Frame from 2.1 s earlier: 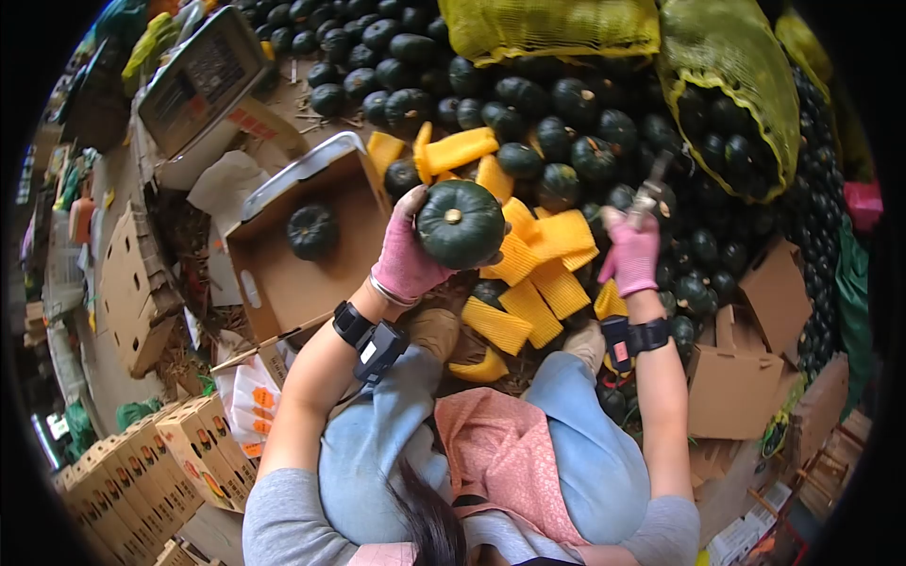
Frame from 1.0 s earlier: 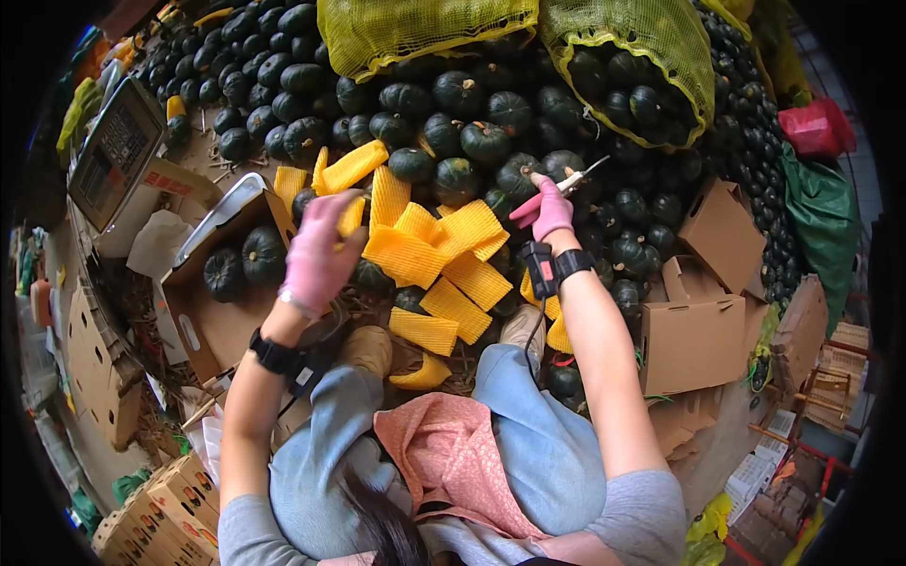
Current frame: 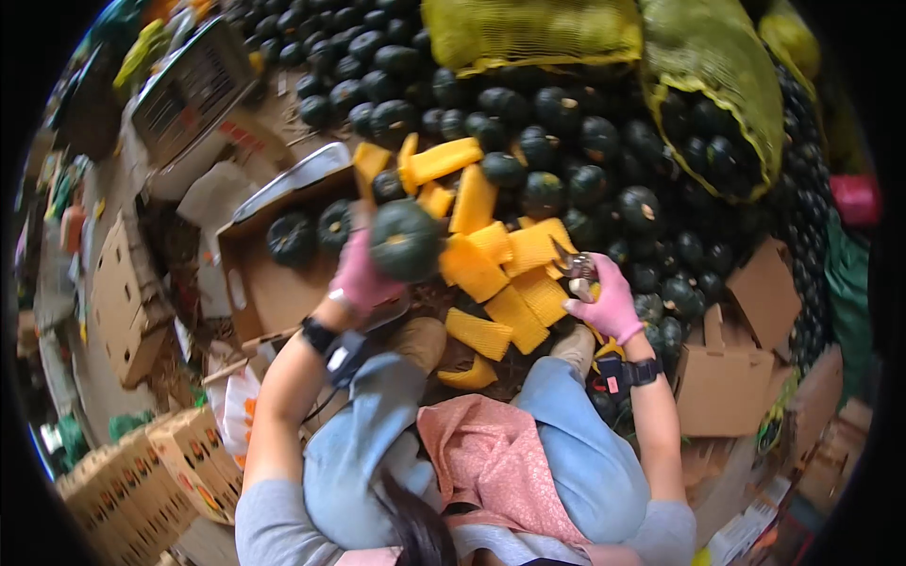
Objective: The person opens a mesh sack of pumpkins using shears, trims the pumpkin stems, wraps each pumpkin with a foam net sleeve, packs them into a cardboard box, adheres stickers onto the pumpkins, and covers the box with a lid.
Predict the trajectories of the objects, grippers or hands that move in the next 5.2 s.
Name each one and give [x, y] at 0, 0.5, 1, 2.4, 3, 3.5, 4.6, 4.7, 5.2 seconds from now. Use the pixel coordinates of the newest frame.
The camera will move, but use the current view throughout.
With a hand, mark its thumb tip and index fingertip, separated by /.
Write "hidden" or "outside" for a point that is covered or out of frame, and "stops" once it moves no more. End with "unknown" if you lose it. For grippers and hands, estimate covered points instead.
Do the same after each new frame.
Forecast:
pink-handled pruning shears: [579, 269] [625, 270] [640, 264] [631, 260] [516, 263] [496, 259] [612, 225] [634, 238] [640, 227]
green pumpkin with pale stem: [340, 225] [340, 225] [340, 225] [347, 216] [349, 225] [403, 257] [317, 245] [268, 266] [254, 288]
mottled green pumpkin: [405, 239] [344, 274] [348, 295] stops
left hand: [353, 207]/[413, 214] [344, 282]/[333, 259] [302, 274]/[288, 256] [357, 225]/[331, 194] [303, 209]/[349, 192] [356, 233]/[407, 194] [269, 232]/[330, 203] [236, 258]/[266, 230] [249, 279]/[247, 251]
right hand: [570, 301]/[585, 258] [604, 282]/[620, 264] [617, 276]/[627, 269] [648, 283]/[609, 273] [525, 319]/[549, 245] [525, 309]/[536, 241] [594, 252]/[595, 246] [616, 258]/[613, 257] [610, 248]/[620, 241]

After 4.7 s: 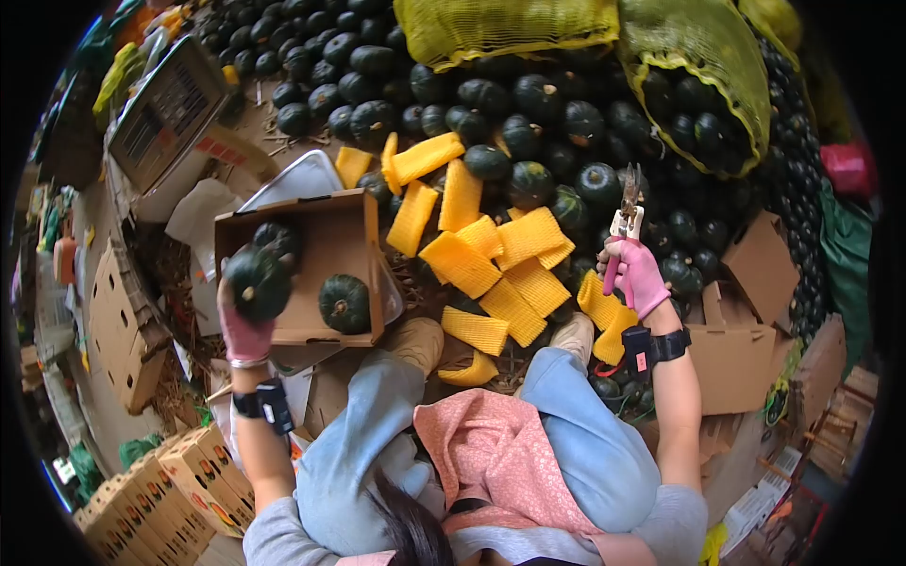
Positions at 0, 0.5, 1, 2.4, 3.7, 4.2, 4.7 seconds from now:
pink-handled pruning shears: [626, 222] [630, 210] [522, 163] [618, 208] [648, 228] [655, 219] [627, 174]
green pumpkin with pale stem: [258, 282] [247, 303] [264, 329] stops
mottled green pumpkin: [345, 303] [345, 303] [345, 277] [343, 257] [344, 281] stops
left hand: [225, 278]/[252, 246] [241, 295]/[236, 268] [378, 324]/[374, 302] [358, 256]/[343, 236] [247, 279]/[258, 255] [336, 320]/[318, 314] [392, 385]/[382, 363]
right hand: [609, 244]/[606, 243] [602, 234]/[612, 225] [527, 187]/[528, 162] [593, 252]/[581, 215] [638, 262]/[616, 229] [621, 240]/[628, 236] [594, 191]/[613, 194]

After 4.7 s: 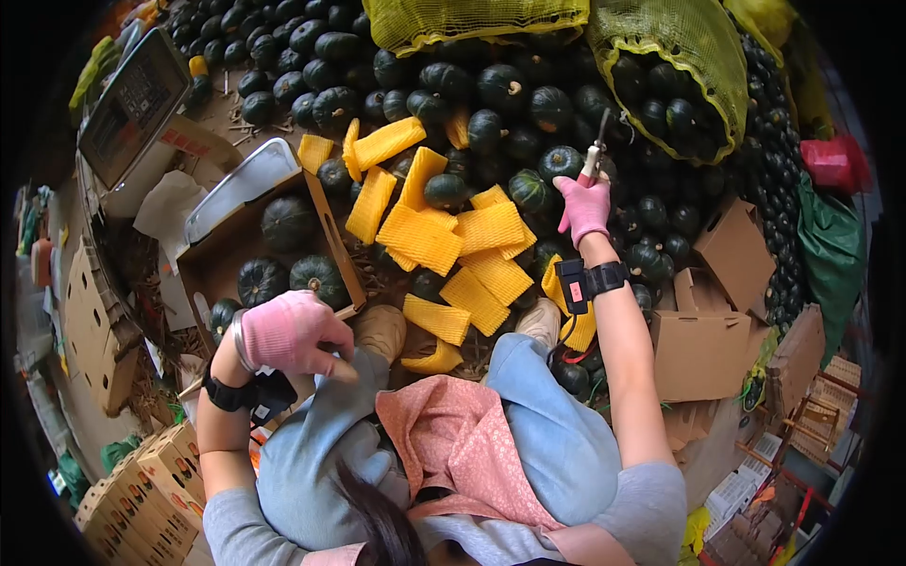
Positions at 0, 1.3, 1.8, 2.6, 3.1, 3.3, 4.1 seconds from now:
pink-handled pruning shears: [593, 158] [445, 206] [460, 214] [535, 167] [514, 171] stops
small striped green pumpkin: [484, 132] [373, 216] [388, 223] [216, 272] [214, 279] stops
left hand: [347, 374]/[337, 351] [298, 199]/[380, 175] [361, 272]/[347, 176] [229, 288]/[194, 249] [198, 376]/[164, 353] [193, 394]/[167, 370] [303, 346]/[298, 331]
right hand: [558, 174]/[578, 178] [457, 246]/[472, 181] [465, 249]/[460, 206] [527, 190]/[562, 152] [737, 412]/[746, 347] outside [464, 293]/[481, 304]

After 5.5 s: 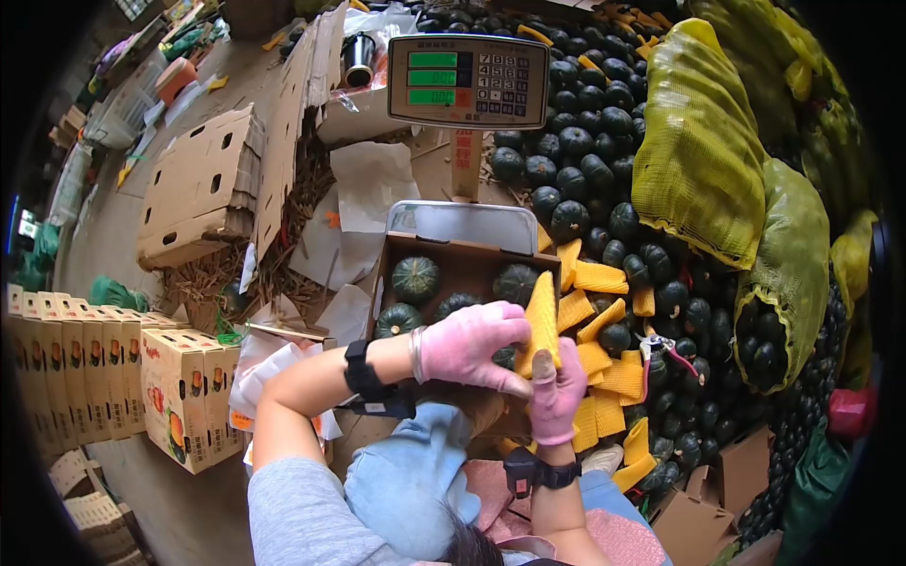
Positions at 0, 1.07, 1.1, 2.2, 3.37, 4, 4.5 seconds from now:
mottled green pumpkin: [516, 351] [516, 351] [516, 351] [516, 351] [457, 332] [463, 323] [525, 333]
yellow foam net sleeve: [541, 325] [440, 380] [439, 377] [459, 408] [460, 322] [462, 322] [522, 334]
left hand: [522, 384]/[517, 340] [420, 383]/[435, 369] [420, 383]/[433, 366] [426, 389]/[432, 393] [444, 298]/[442, 293] [445, 349]/[451, 297] [477, 396]/[484, 313]
right hand: [542, 357]/[536, 358] [436, 387]/[432, 364] [435, 385]/[434, 362] [473, 425]/[463, 407] [490, 305]/[490, 304] [484, 334]/[484, 312] [552, 336]/[558, 316]

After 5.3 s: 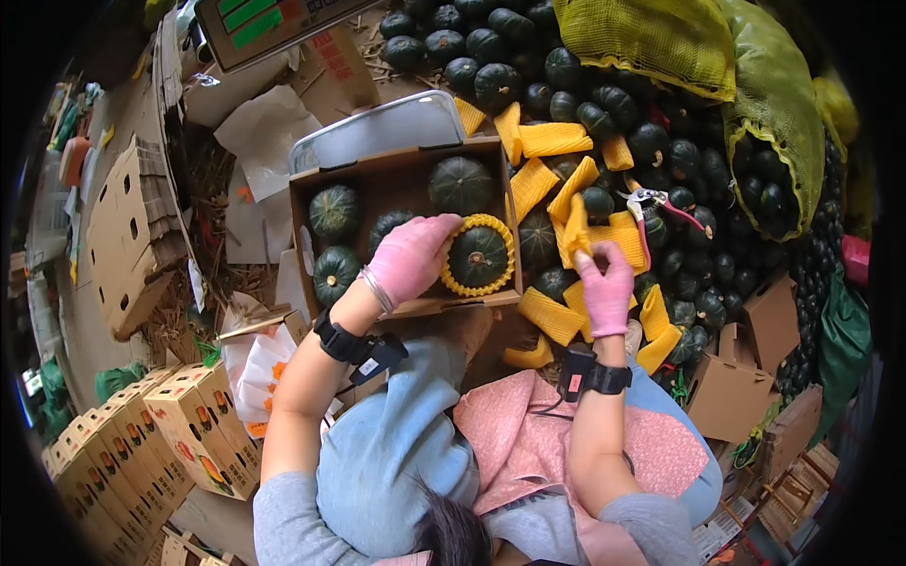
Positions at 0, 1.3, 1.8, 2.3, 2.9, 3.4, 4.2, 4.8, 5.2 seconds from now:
dark ribbed pumpkin: [392, 235] [392, 235] [392, 235] [392, 235] [392, 235] [392, 235] [392, 235] [395, 240] [417, 219]
large dark green pumpkin: [462, 187] [462, 187] [462, 187] [458, 207] [385, 240] [386, 240] [459, 178] stops
yellow foam net sleeve: [477, 256] [460, 248] stops
yellow foam net sleeve: [576, 231] [420, 312] [412, 311] [459, 200] [383, 235] [383, 239] [455, 174] stops
yellow foam net sleeve: [531, 187] [531, 187] [531, 187] [531, 187] [531, 187] [531, 187] [531, 187] [533, 183] [575, 238]
left hand: [448, 246]/[454, 226] [398, 317]/[402, 304] [383, 252]/[405, 261] [454, 166]/[449, 160] [347, 211]/[350, 209] [384, 270]/[366, 216] [392, 181]/[407, 166] [405, 270]/[404, 209] [431, 256]/[417, 200]
right hand: [574, 253]/[582, 255] [424, 309]/[409, 269] [455, 328]/[427, 319] [478, 186]/[484, 178] [410, 193]/[418, 194] [424, 256]/[417, 220] [432, 206]/[447, 146] [525, 186]/[530, 217] [562, 248]/[578, 243]

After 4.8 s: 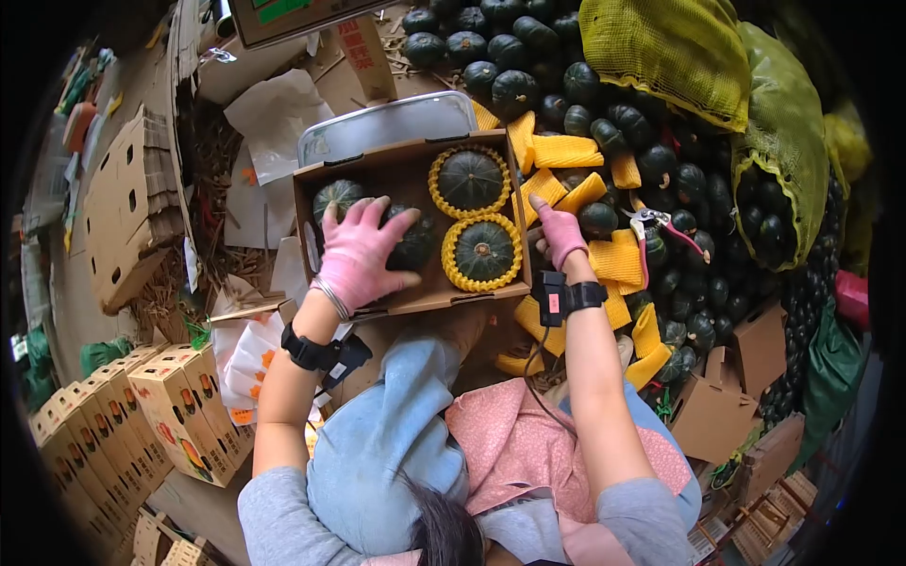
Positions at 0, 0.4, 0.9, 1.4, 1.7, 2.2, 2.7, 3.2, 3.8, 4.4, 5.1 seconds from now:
dark ribbed pumpkin: [403, 238] [431, 218] [499, 224] [499, 224] [499, 224] [499, 224] [499, 224] [499, 224] [486, 241] [470, 255] [424, 263]
yellow foam net sleeve: [541, 192] [580, 251] [545, 247] [528, 273] [536, 288] [528, 279] [507, 315] [475, 330] [486, 238] [471, 254] [424, 263]
left hand: [408, 268]/[414, 207] [438, 257]/[430, 199] [540, 286]/[534, 268] [541, 295]/[520, 268] [524, 302]/[518, 272] [500, 290]/[514, 263] [487, 319]/[496, 302] [448, 260]/[473, 271] [450, 216]/[455, 210] [432, 207]/[432, 207] [403, 306]/[421, 197]
right hand: [533, 195]/[535, 226] [567, 260]/[583, 257] [510, 309]/[555, 272] [541, 307]/[552, 289] [530, 325]/[558, 308] [538, 289]/[562, 267] [492, 304]/[504, 261] [518, 345]/[478, 333] [527, 215]/[530, 216] [513, 213]/[526, 205] [488, 266]/[491, 239]

